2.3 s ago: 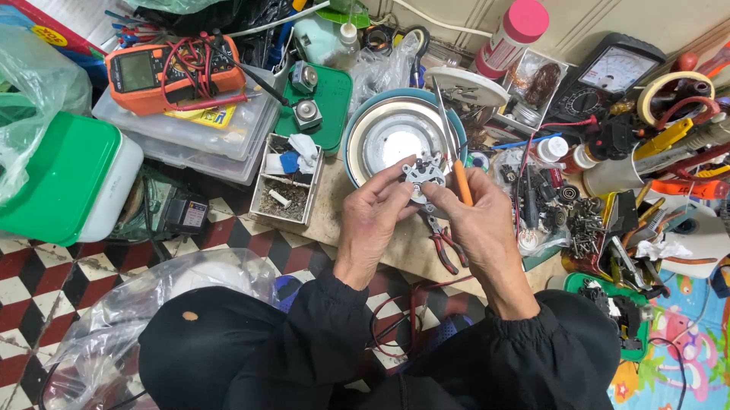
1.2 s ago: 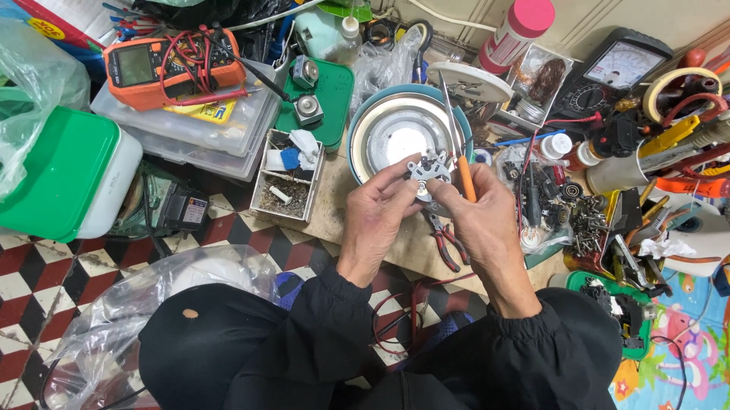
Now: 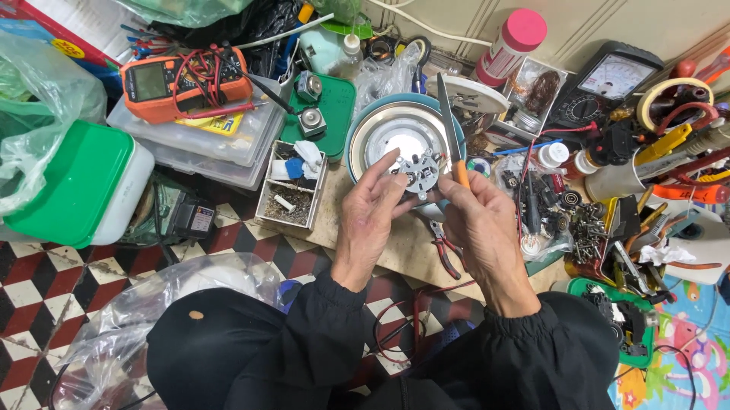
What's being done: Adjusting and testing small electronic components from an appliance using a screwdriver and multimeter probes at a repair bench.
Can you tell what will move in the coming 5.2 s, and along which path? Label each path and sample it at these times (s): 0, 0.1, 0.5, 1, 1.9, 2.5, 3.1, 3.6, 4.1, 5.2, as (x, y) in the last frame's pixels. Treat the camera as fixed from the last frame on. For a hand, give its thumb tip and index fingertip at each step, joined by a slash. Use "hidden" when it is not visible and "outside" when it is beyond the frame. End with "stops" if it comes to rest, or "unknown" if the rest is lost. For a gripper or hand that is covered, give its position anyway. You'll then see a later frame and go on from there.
orange-handled metal file: (456, 155) (459, 152) (470, 138) (482, 125) (477, 127) (478, 129) (492, 162) (500, 220) (494, 223) (496, 226)
black plastic thermostat body: (417, 177) (417, 173) (419, 169) (423, 159) (424, 156) (431, 155) (419, 165) (412, 163) (417, 167) (420, 173)
silver metal thermostat plate: (421, 173) (421, 169) (421, 157) (425, 146) hidden hidden (427, 153) (418, 153) (422, 157) (426, 163)
left hand: (404, 178)/(397, 151) (409, 177)/(402, 152) (436, 186)/(397, 147) (429, 174)/(402, 132) (427, 170)/(414, 140) (429, 182)/(408, 163) (413, 157)/(413, 155) (403, 162)/(398, 154) (410, 169)/(401, 154) (416, 176)/(414, 154)
right hand: (440, 183)/(441, 183) (440, 180)/(442, 181) (445, 166)/(448, 174) (452, 144)/(451, 157) (450, 148)/(450, 149) (448, 151)/(452, 151) (485, 177)/(477, 164) (503, 243)/(492, 218) (508, 250)/(497, 224) (508, 243)/(488, 222)

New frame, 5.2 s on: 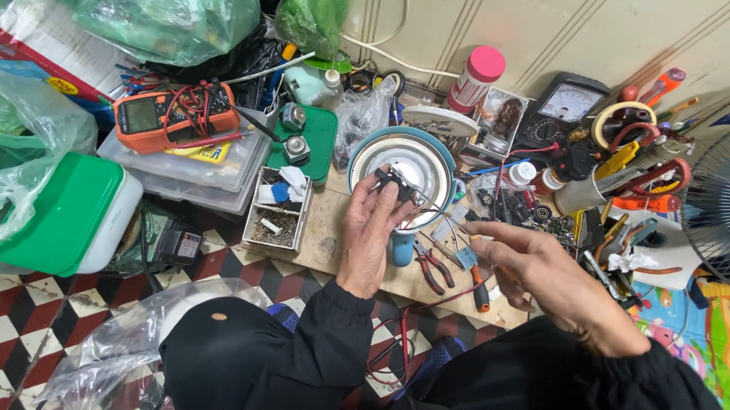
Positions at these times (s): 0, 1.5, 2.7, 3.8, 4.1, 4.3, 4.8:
orange-handled metal file: (465, 231) (465, 237) (447, 231) (441, 220) (439, 216) stops
left hand: (391, 188)/(389, 169) (384, 191)/(384, 181) (384, 191)/(389, 188) (390, 190)/(395, 183) stops
right hand: (476, 245)/(459, 228) (466, 256)/(469, 237) (445, 232)/(445, 257) (446, 228)/(434, 224) (449, 236)/(439, 214) stops

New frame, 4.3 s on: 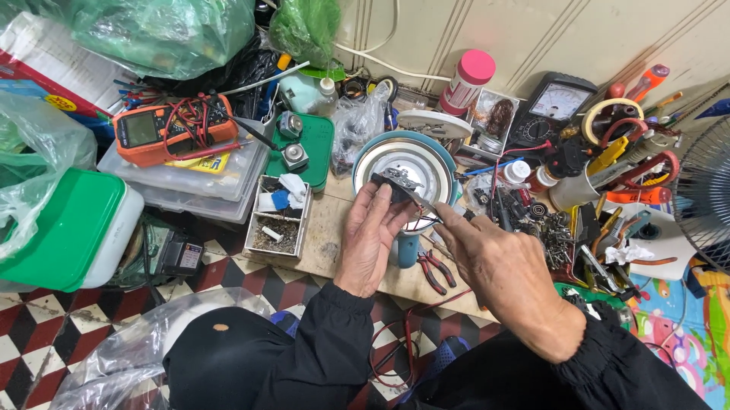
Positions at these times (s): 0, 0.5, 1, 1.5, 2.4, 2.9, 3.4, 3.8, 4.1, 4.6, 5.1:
orange-handled metal file: (436, 211) (437, 211) (451, 225) (445, 165) (439, 156) (445, 159) (445, 166) (450, 167) (450, 168) (455, 169) (456, 172)
black plastic thermostat body: (392, 189) (394, 189) (393, 188) (395, 191) (391, 191) (389, 196) (380, 198) (377, 203) stops
silver metal thermostat plate: (398, 177) (400, 177) (400, 177) (408, 176) (413, 176) (420, 173) (411, 186) stops
left hand: (387, 189)/(392, 181) (388, 190)/(395, 181) (389, 191)/(391, 183) (386, 191)/(396, 179) (373, 193)/(383, 174) (372, 197)/(383, 179) (363, 200)/(374, 179) (358, 204)/(370, 183) stops
right hand: (447, 230)/(435, 206) (447, 231)/(439, 209) (456, 242)/(452, 222) (407, 191)/(414, 160) (410, 182)/(412, 145) (421, 167)/(421, 167) (424, 180)/(420, 178) (428, 177)/(423, 174) stops

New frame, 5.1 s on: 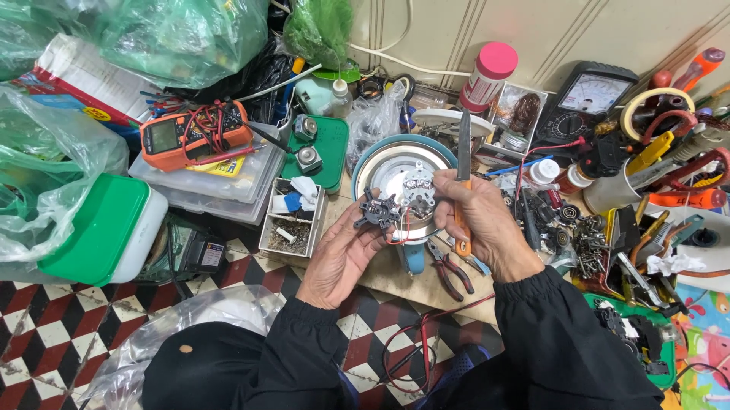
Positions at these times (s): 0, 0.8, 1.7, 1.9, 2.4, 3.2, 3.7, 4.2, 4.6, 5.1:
orange-handled metal file: (463, 180) (463, 180) (465, 179) (465, 179) (468, 179) (439, 216) (435, 215) (479, 188) (464, 208) (465, 212)
black plastic thermostat body: (379, 212) (379, 211) (383, 213) (381, 213) (384, 211) (386, 210) (375, 211) (365, 205) (361, 197) (358, 189)
silver metal thermostat plate: (419, 195) (419, 195) (419, 193) (418, 192) (423, 185) (407, 231) stops
left hand: (359, 215)/(373, 192) (358, 215)/(373, 192) (363, 215)/(375, 192) (362, 212)/(376, 189) (363, 216)/(377, 192) (363, 207)/(377, 190) (379, 225)/(367, 194) (368, 217)/(355, 194) (363, 208)/(348, 186) (349, 197)/(349, 173)
right hand: (433, 182)/(430, 179) (434, 183)/(430, 179) (435, 181)/(434, 179) (435, 182)/(434, 179) (437, 181)/(437, 172) (405, 220)/(409, 216) (405, 218)/(405, 213) (456, 186)/(463, 181) (444, 217)/(467, 191) (446, 230)/(450, 197)

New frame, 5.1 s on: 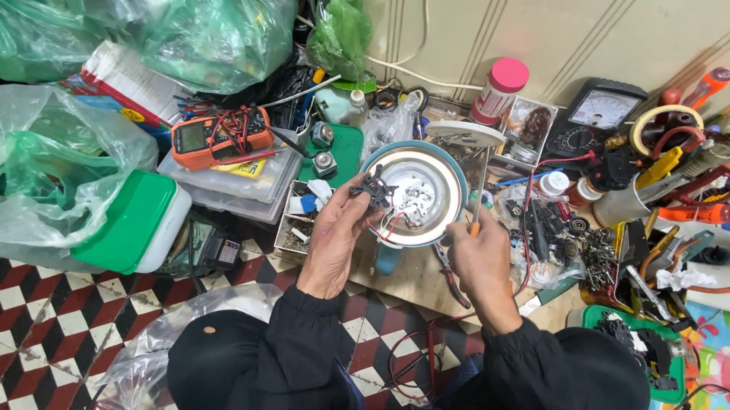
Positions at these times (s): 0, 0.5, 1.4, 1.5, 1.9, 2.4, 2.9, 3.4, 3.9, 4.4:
orange-handled metal file: (476, 216) (453, 253) (473, 206) (463, 200) (456, 206) (456, 212) (447, 214) (448, 214) stops
black plastic thermostat body: (374, 190) (368, 194) (400, 191) (400, 191) (400, 195) (403, 199) (397, 200) (398, 200) (399, 201) (406, 200)
teal electric kettle body: (413, 196) (412, 210) (432, 218) stops
left hand: (366, 196)/(366, 175) (356, 194)/(362, 175) (393, 190)/(400, 168) (394, 192)/(400, 170) (389, 196)/(394, 177) (393, 196)/(397, 179) (381, 197)/(386, 180) (384, 195)/(390, 179) (386, 197)/(393, 182) (394, 209)/(397, 186)
right hand: (456, 233)/(461, 202) (430, 259)/(465, 227) (438, 203)/(440, 192) (427, 198)/(429, 187) (426, 202)/(420, 196) (429, 208)/(424, 205) (420, 211)/(416, 206) (420, 210)/(417, 206) (422, 212)/(419, 207) (427, 210)/(421, 201)

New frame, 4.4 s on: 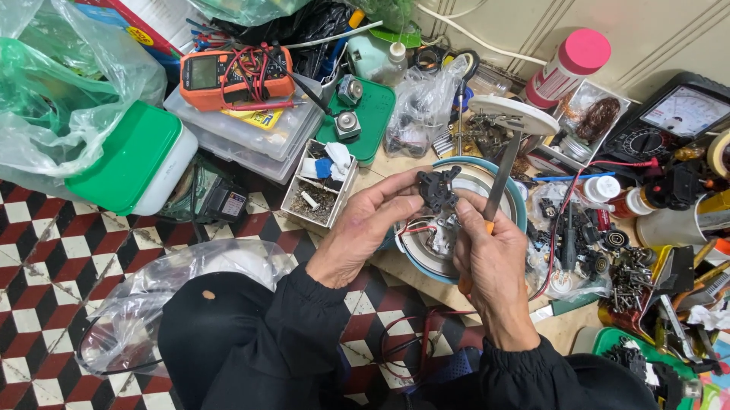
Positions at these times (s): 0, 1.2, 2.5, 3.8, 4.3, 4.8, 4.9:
orange-handled metal file: (489, 215) (485, 219) (481, 224) (479, 227) (477, 219) (485, 217) (486, 219)
black plastic thermostat body: (437, 189) (429, 188) (424, 194) (421, 200) (421, 196) (428, 197) (428, 198)
left hand: (423, 199)/(430, 170) (406, 201)/(412, 167) (430, 207)/(424, 174) (422, 213)/(426, 177) (419, 209)/(414, 163) (435, 222)/(429, 174) (439, 223)/(430, 173)
right hand: (459, 203)/(453, 192) (451, 208)/(447, 202) (449, 213)/(443, 206) (440, 222)/(443, 206) (439, 207)/(440, 197) (454, 201)/(456, 189) (453, 201)/(455, 188)

